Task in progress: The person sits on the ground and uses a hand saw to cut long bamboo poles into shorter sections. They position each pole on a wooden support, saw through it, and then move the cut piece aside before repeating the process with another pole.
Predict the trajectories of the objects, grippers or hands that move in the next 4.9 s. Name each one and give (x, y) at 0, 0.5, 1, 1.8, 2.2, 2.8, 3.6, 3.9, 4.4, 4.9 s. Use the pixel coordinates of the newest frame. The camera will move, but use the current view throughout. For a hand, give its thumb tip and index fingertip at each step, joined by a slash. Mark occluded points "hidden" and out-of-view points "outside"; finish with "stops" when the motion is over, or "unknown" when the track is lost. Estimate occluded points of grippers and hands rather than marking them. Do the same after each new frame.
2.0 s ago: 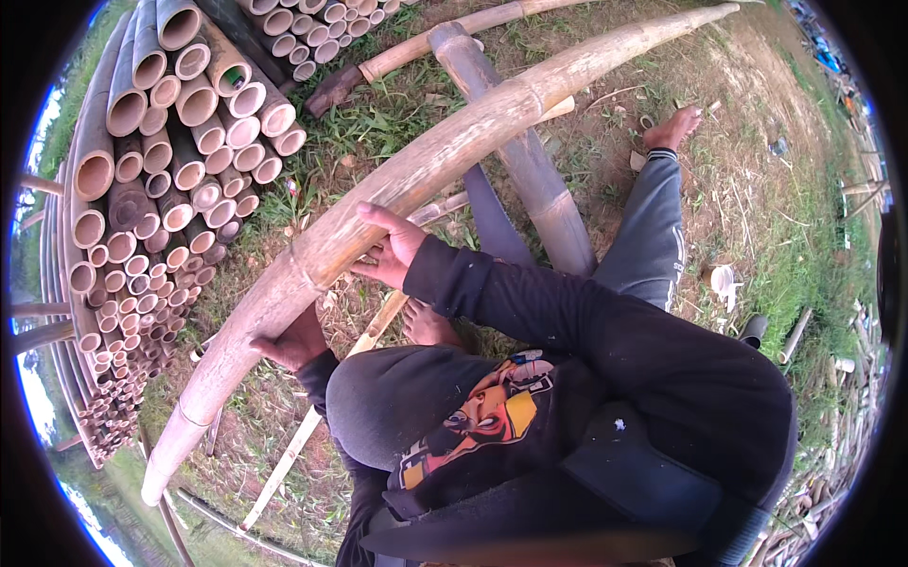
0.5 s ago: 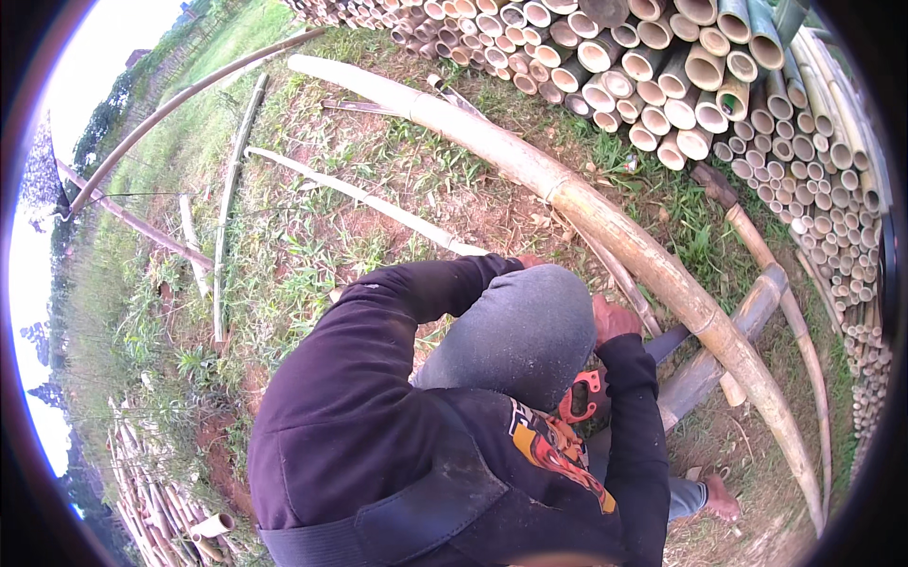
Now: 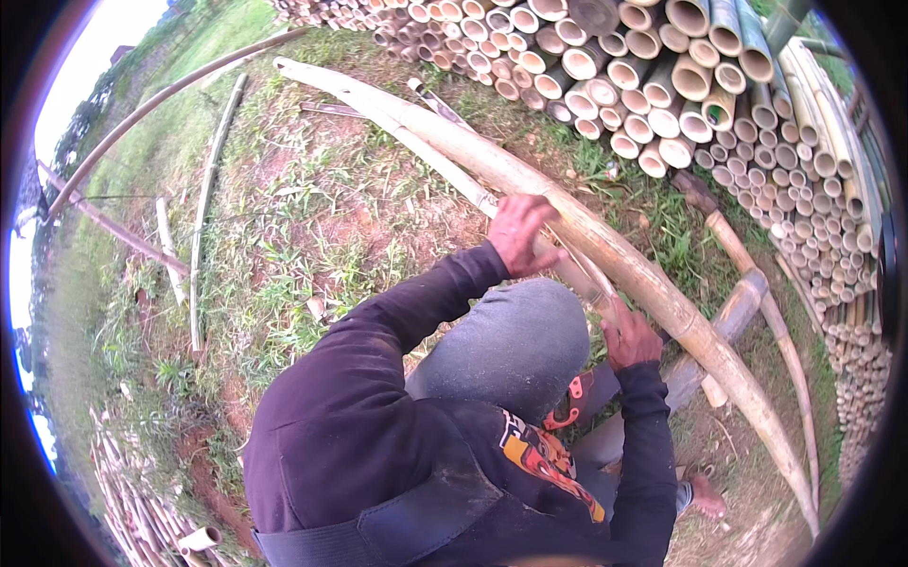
thick bamboo pole: (617, 258) (617, 258) (617, 258) (640, 266) (651, 285) (650, 291) (645, 285) (644, 287) (644, 281) (616, 260)
thin split bamboo strip: (461, 181) (461, 121) (436, 133) (550, 181) (559, 193) (548, 191) (553, 194) (554, 194) (532, 186) (429, 200)
hand saw with orange handle: (596, 388) (596, 388) (596, 388) (596, 388) (594, 377) (615, 502) (616, 321) (616, 311) (658, 317) (666, 425)
left hand: (548, 243)/(538, 215) (447, 155)/(456, 166) (470, 148)/(468, 153) (558, 248)/(594, 202) (569, 253)/(600, 214) (573, 247)/(598, 210) (572, 248)/(595, 210) (573, 249)/(597, 210) (576, 248)/(592, 213) (484, 190)/(491, 199)
right hand: (603, 324)/(617, 296) (601, 254)/(612, 224) (583, 231)/(589, 202) (587, 297)/(603, 277) (532, 401)/(548, 395) (586, 544)/(612, 535) (578, 347)/(584, 346) (577, 340)/(584, 341) (615, 362)/(627, 356) (613, 448)/(623, 450)

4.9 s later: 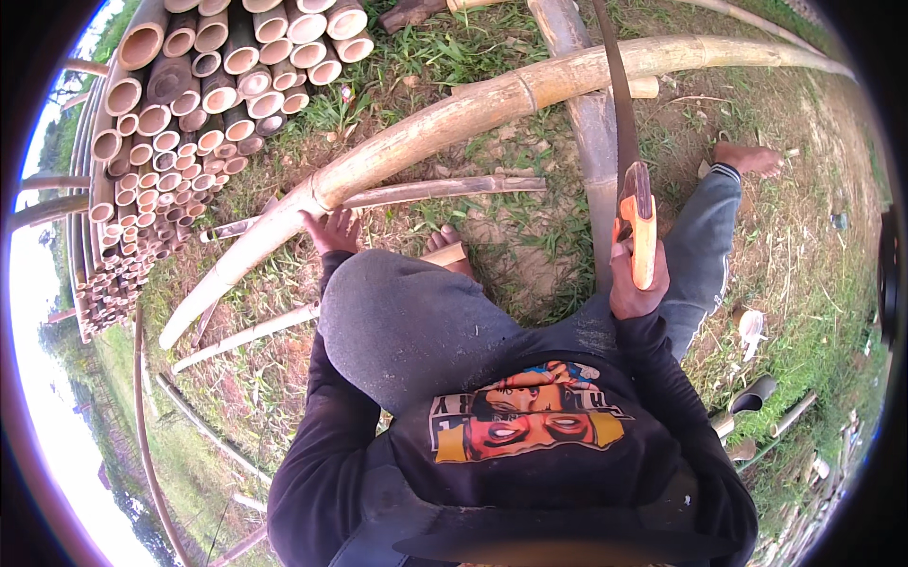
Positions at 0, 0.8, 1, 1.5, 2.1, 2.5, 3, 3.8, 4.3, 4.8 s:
thick bamboo pole: (418, 137) (420, 109) (443, 100) (462, 107) (503, 93) (505, 97) (508, 98) (483, 98) stops
hand saw with orange handle: (631, 170) (635, 156) (645, 153) (607, 142) (596, 150) (596, 150) (589, 138) (614, 178) (617, 193) (611, 177)
left hand: (306, 234)/(324, 225) (258, 187)/(281, 157) (297, 160)/(319, 136) (389, 145)/(416, 147) (524, 70)/(499, 70) (535, 71)/(497, 68) (535, 71)/(496, 66) (463, 135)/(445, 93) stops
right hand: (616, 249)/(625, 238) (636, 233)/(644, 225) (645, 232)/(654, 223) (626, 214)/(632, 203) (619, 213)/(636, 178) (619, 205)/(628, 176) (617, 188)/(620, 166) (642, 231)/(645, 203) (644, 251)/(647, 224) (643, 240)/(648, 210)

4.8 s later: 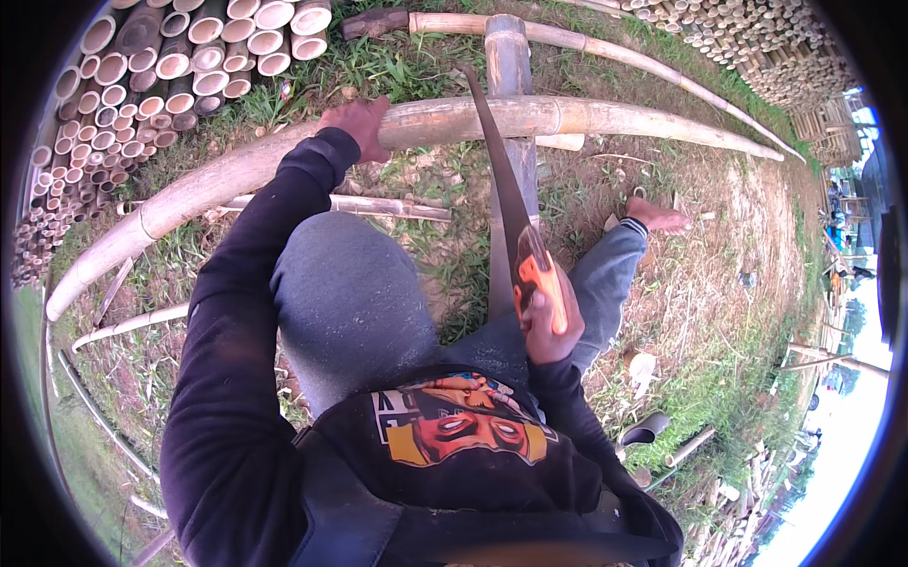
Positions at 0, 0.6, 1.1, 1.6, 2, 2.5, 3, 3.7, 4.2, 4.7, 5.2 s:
hand saw with orange handle: (516, 220) (520, 237) (515, 208) (503, 155) (493, 110) (514, 159) (488, 97) (522, 213) (506, 165) (492, 116) (485, 93)
right hand: (537, 282)/(546, 255) (541, 295)/(547, 267) (534, 264)/(541, 240) (523, 211)/(529, 189) (511, 153)/(520, 140) (542, 207)/(551, 189) (513, 132)/(515, 135) (545, 277)/(550, 266) (526, 226)/(530, 222) (512, 169)/(519, 166) (499, 127)/(508, 129)

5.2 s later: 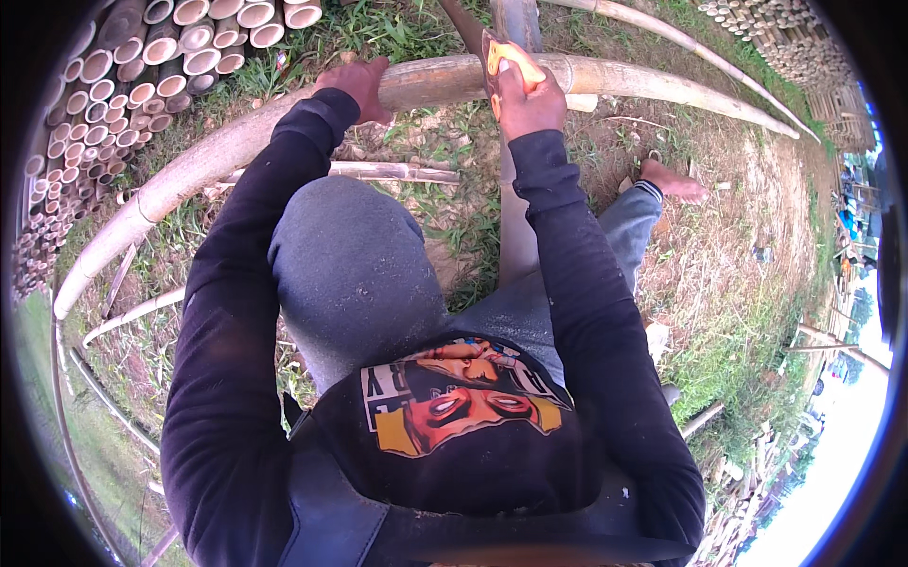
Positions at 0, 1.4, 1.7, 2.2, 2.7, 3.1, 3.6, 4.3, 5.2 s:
hand saw with orange handle: (491, 50) (538, 211) (493, 64) (488, 60) (498, 91) (533, 212) (532, 208) (507, 136) (526, 203)
right hand: (507, 84)/(517, 87) (557, 276)/(560, 262) (512, 105)/(522, 107) (504, 97)/(515, 98) (521, 138)/(525, 141) (548, 269)/(550, 257) (550, 274)/(554, 264) (521, 176)/(526, 173) (538, 262)/(543, 253)

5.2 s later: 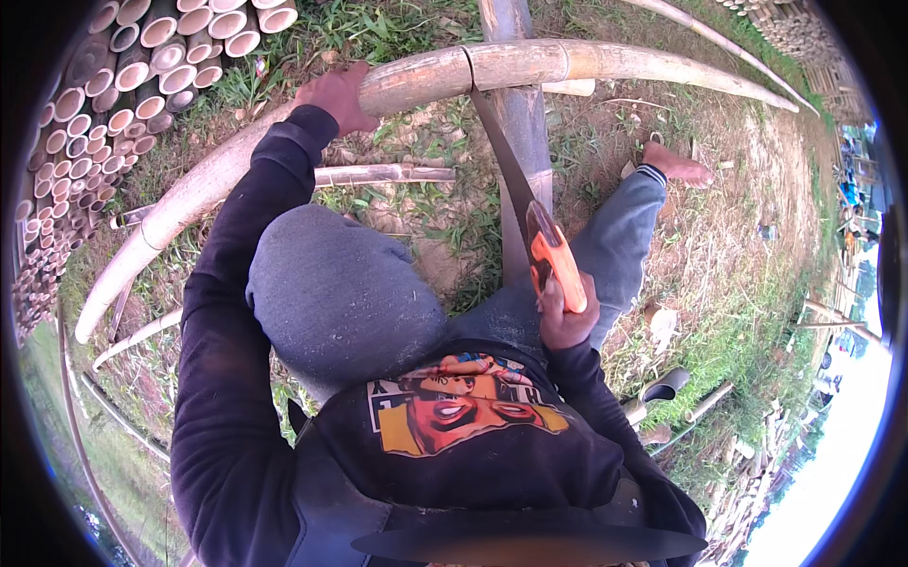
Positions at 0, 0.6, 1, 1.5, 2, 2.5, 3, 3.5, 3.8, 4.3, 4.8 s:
thick bamboo pole: (386, 88) (383, 91) (382, 91) (382, 90) (383, 90) (238, 204) (229, 247) (194, 216) (134, 116) hidden hidden
hand saw with orange handle: (526, 201) (524, 195) (524, 191) (517, 198) (497, 137) (417, 248) stops
left hand: (369, 123)/(359, 77) (371, 124)/(360, 71) (371, 126)/(359, 74) (372, 125)/(359, 75) (371, 126)/(360, 76) (374, 186)/(367, 126) (166, 290)/(183, 269) (139, 251)/(156, 202) (66, 190)/(94, 121) unknown
right hand: (542, 263)/(546, 252) (537, 248)/(544, 242) (522, 241)/(533, 231) (518, 237)/(531, 225) (495, 169)/(509, 160) (500, 151)/(515, 124) (538, 153)/(531, 112) (640, 148)/(615, 113) (697, 193)/(667, 153) (752, 393)/(782, 296) unknown

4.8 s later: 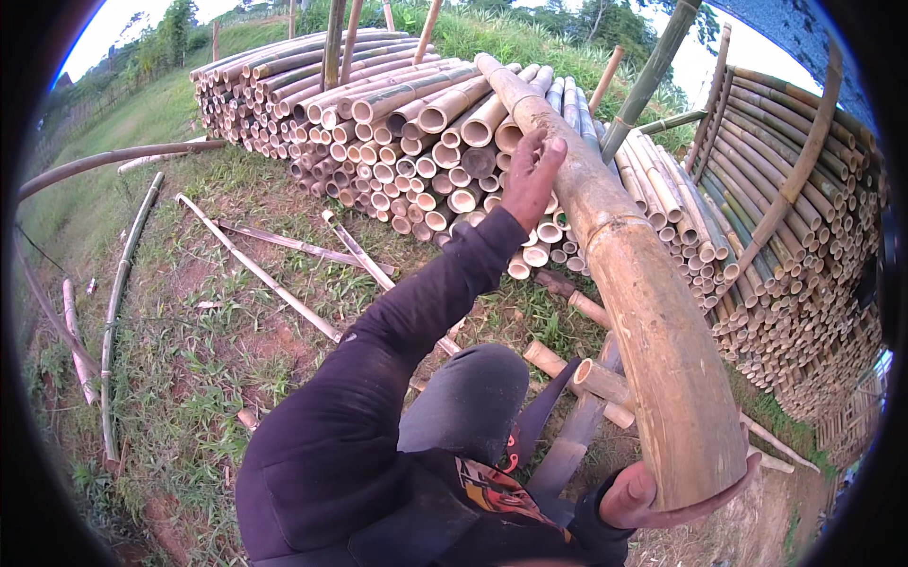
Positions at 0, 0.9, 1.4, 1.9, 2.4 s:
thick bamboo pole: (603, 220) (404, 160) (321, 133) (399, 77) hidden
left hand: (557, 147)/(544, 138) (220, 292)/(250, 235) (177, 204)/(178, 199) (329, 75)/(296, 91) (457, 345)/(460, 348)
right hand: (647, 469)/(760, 444) (289, 310)/(251, 248) (537, 363)/(565, 330) (539, 389)/(556, 365) (538, 515)/(579, 510)

